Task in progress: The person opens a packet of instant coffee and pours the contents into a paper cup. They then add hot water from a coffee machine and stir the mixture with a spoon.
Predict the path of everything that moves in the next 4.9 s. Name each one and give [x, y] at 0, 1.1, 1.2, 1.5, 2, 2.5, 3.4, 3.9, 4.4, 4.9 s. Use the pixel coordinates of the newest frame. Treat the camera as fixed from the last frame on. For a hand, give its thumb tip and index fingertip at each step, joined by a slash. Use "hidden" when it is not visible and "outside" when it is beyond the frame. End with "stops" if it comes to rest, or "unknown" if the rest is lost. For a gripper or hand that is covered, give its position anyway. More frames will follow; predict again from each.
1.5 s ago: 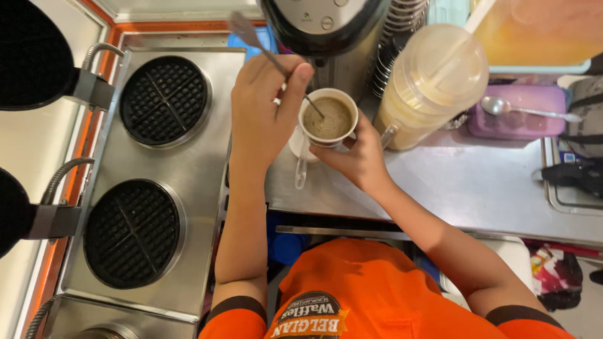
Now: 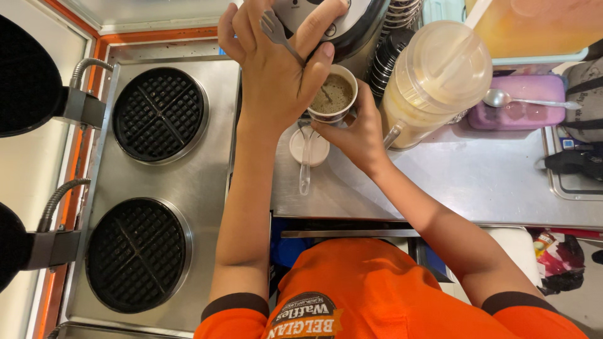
paper cup of coffee: [332, 94] [334, 93] [334, 92] [331, 95] [365, 149] [487, 202] [502, 179] [504, 177] [507, 179] [509, 181]
long metal stirring spoon: [300, 59] [300, 65] [298, 64] [287, 58] [330, 110] [525, 188] [555, 150] [568, 157] [576, 150] [586, 153]
left hand: [324, 47]/[338, 8] [322, 43]/[338, 10] [319, 40]/[334, 5] [321, 39]/[297, 61] [370, 112]/[347, 114] [535, 196]/[533, 186] [569, 159]/[558, 158] [575, 158]/[572, 152] [582, 157]/[581, 150] [589, 162]/[587, 155]
right hand: [315, 124]/[339, 79] [315, 122]/[345, 79] [315, 121]/[345, 80] [315, 124]/[347, 82] [341, 173]/[376, 128] [456, 215]/[493, 183] [481, 189]/[511, 164] [479, 192]/[527, 157] [482, 193]/[534, 159] [481, 193]/[537, 160]

